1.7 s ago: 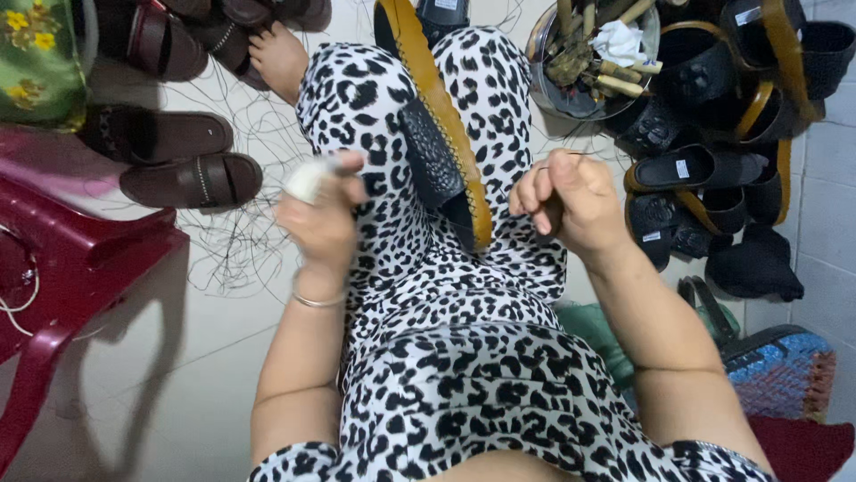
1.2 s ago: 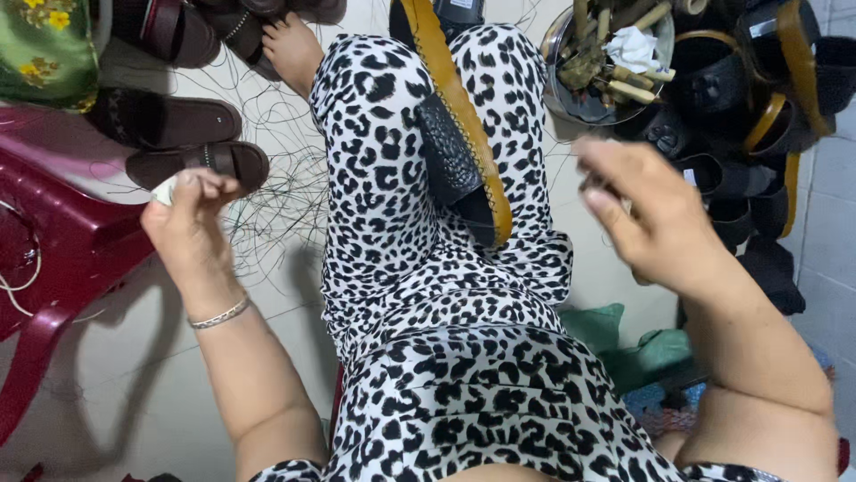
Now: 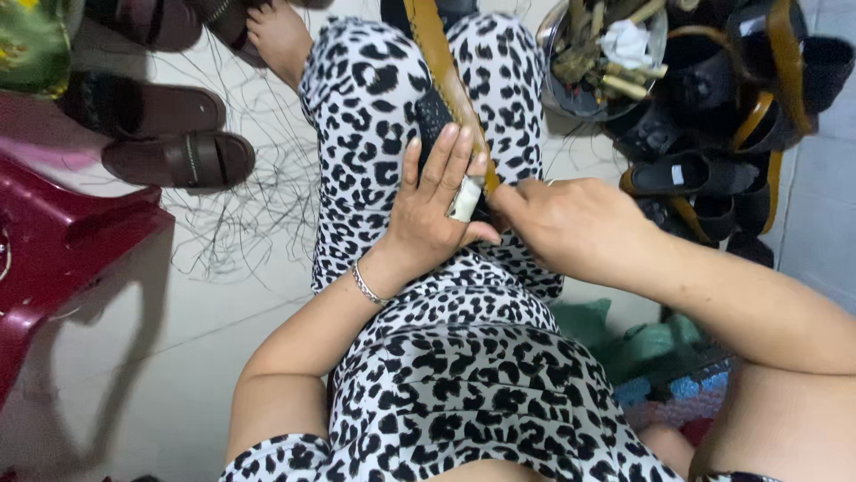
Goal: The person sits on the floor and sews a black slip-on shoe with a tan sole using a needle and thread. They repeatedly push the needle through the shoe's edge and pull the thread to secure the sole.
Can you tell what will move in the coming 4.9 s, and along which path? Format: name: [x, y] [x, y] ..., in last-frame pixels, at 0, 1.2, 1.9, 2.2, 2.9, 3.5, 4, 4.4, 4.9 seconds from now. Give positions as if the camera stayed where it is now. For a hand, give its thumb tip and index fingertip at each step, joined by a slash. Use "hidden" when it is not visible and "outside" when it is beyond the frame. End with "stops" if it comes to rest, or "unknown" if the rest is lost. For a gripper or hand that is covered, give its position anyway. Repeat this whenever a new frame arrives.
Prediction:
black slip-on shoe with tan sole: [448, 100] [463, 123] [465, 124] [465, 124] [465, 124] [465, 124] [465, 124] [465, 124] [464, 110]
sewing awl needle with wooden handle: hidden hidden [516, 260] hidden hidden [571, 213] [631, 173] [543, 218] [532, 212]
black sewing thread: hidden hidden [533, 263] [481, 249] [319, 203] [602, 156] [526, 192] [469, 219] hidden
left hand: [507, 237]/[487, 154] [490, 221]/[488, 210] [461, 224]/[465, 193] [475, 243]/[488, 221] [265, 185]/[317, 159] [323, 150]/[356, 138] [172, 181]/[189, 205] [398, 181]/[360, 134] [512, 243]/[488, 154]
right hand: [519, 218]/[513, 200] [592, 237]/[535, 210] [545, 264]/[518, 271] [521, 218]/[514, 217] [530, 246]/[519, 243] [574, 155]/[554, 194] [616, 182]/[622, 123] [555, 235]/[516, 202] [577, 222]/[526, 203]

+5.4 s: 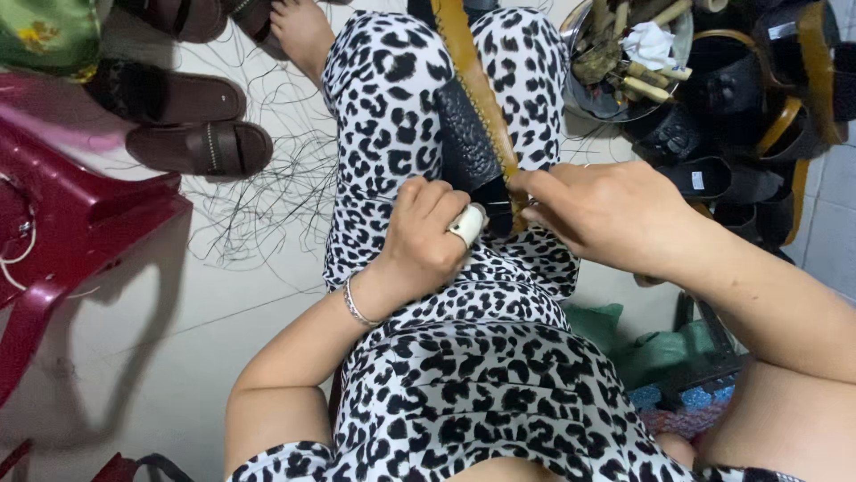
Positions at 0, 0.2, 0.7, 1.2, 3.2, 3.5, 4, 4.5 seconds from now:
black slip-on shoe with tan sole: [476, 114] [475, 116] [476, 117] [462, 98] [440, 110] [440, 110] [432, 125] [431, 121]
sewing awl needle with wooden handle: [531, 201] [531, 201] [541, 200] [553, 199] hidden hidden hidden hidden
left hand: [488, 220]/[477, 216] [497, 269]/[512, 250] [495, 213]/[488, 203] [522, 211]/[504, 172] [166, 166]/[232, 176] [372, 239]/[336, 231] [453, 256]/[402, 270] [454, 262]/[414, 269]
right hand: [529, 217]/[519, 187] [528, 216]/[517, 184] [600, 216]/[564, 193] [568, 196]/[532, 164] unknown

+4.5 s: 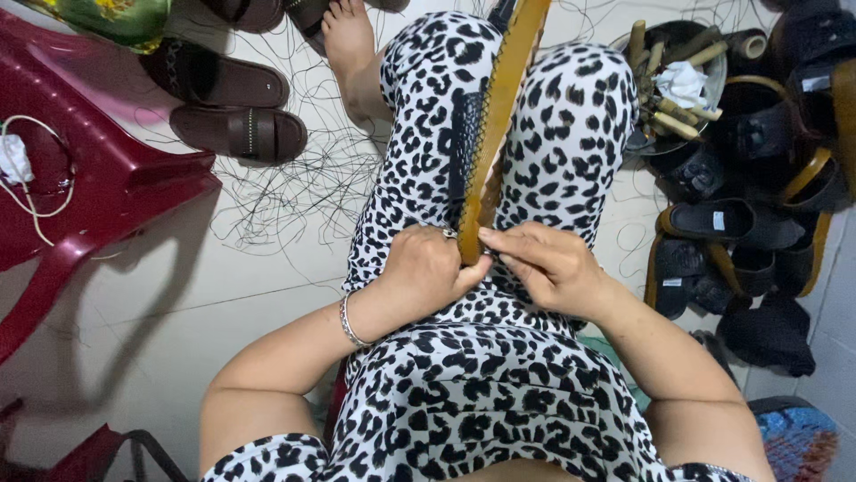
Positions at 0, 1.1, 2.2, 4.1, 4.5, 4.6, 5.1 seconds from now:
black slip-on shoe with tan sole: [490, 123] [506, 135] [501, 139] [520, 131] [528, 143] [532, 136] [527, 134]
sewing awl needle with wooden handle: hidden [505, 241] hidden [637, 326] outside hidden hidden
left hand: [491, 262]/[448, 266] [449, 259]/[462, 269] [500, 273]/[475, 207] [512, 247]/[514, 201] [534, 260]/[502, 166] [538, 261]/[504, 167] [532, 255]/[507, 172]
right hand: [503, 251]/[482, 236] [504, 253]/[503, 224] [535, 262]/[502, 228] [681, 340]/[679, 337] outside [796, 346]/[785, 320] [646, 281]/[600, 306]

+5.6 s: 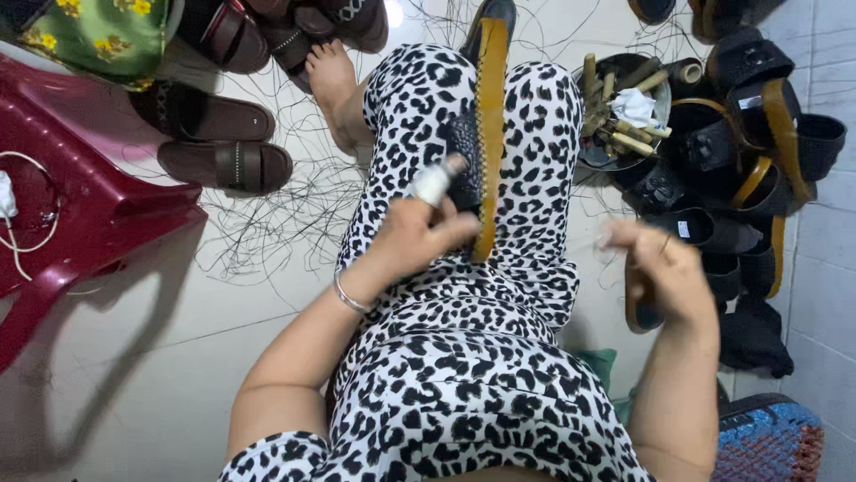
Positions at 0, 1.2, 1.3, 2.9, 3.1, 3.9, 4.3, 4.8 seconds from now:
black slip-on shoe with tan sole: [483, 141] [556, 269] [565, 293] [498, 165] [499, 163] [509, 150] [506, 144] [519, 128]
sewing awl needle with wooden handle: hidden hidden [566, 234] hidden hidden [561, 163] [534, 154] [526, 146]
left hand: [477, 225]/[463, 157] [505, 152]/[515, 147] [507, 199]/[513, 199] unknown
right hand: [639, 241]/[624, 241] [535, 237]/[517, 175] [531, 254]/[509, 199] [504, 165]/[564, 87] [507, 179]/[547, 109] [560, 180]/[533, 155] [543, 164]/[536, 152] [537, 154]/[541, 118]

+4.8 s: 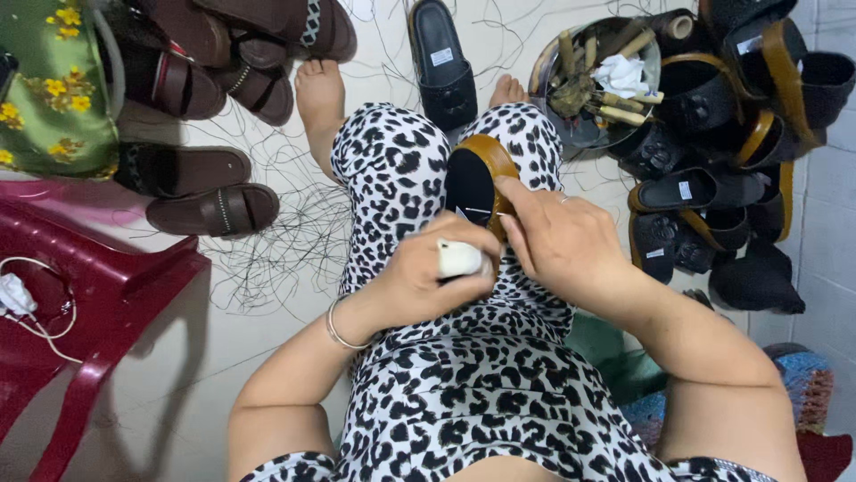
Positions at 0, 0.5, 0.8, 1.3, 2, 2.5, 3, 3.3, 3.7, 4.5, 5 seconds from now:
sewing awl needle with wooden handle: [492, 213] [588, 217] [532, 238] hidden hidden [570, 220] [553, 217] [542, 215] [541, 215] [506, 209] [611, 218]
black sewing thread: hidden [530, 213] [557, 208] hidden hidden hidden hidden hidden hidden hidden [532, 212]
left hand: [485, 271]/[488, 254] [468, 213]/[472, 200] [485, 222]/[452, 235] [447, 213]/[464, 198] [353, 175]/[428, 178] [375, 121]/[392, 110] [201, 171]/[189, 184] [458, 212]/[396, 127] [489, 228]/[470, 133] [478, 213]/[475, 210] [462, 209]/[458, 194]
right hand: [504, 220]/[503, 182] [591, 228]/[553, 185] [550, 214]/[535, 235] [490, 249]/[469, 234] [509, 234]/[504, 209] [573, 169]/[555, 211] [561, 227]/[547, 179] [528, 228]/[502, 207] [545, 227]/[509, 203] [507, 217]/[497, 178] [599, 226]/[569, 189]

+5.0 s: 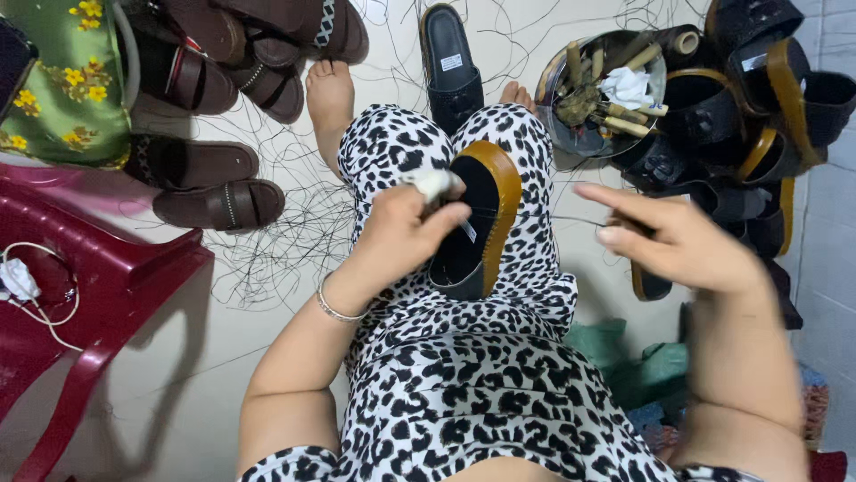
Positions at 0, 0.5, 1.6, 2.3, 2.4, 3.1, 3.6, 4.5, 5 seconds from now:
sewing awl needle with wooden handle: [615, 225] hidden [582, 238] [597, 187] [568, 217] [560, 209] [511, 200] [533, 206] [546, 210]
black sewing thread: [538, 216] [541, 255] [312, 140] hidden hidden hidden [478, 206] hidden hidden
left hand: [469, 209]/[466, 194] [476, 185]/[449, 203] [248, 74]/[306, 79] [317, 185]/[388, 170] [228, 140]/[235, 161] [500, 233]/[487, 139] [498, 233]/[484, 144] [465, 190]/[470, 177] [473, 218]/[469, 181]
right hand: [603, 233]/[575, 195] [522, 252]/[505, 259] [544, 229]/[527, 242] [566, 199]/[563, 134] [556, 233]/[541, 179] [555, 234]/[516, 202] [509, 214]/[510, 187] [674, 194]/[657, 164] [540, 220]/[514, 204]

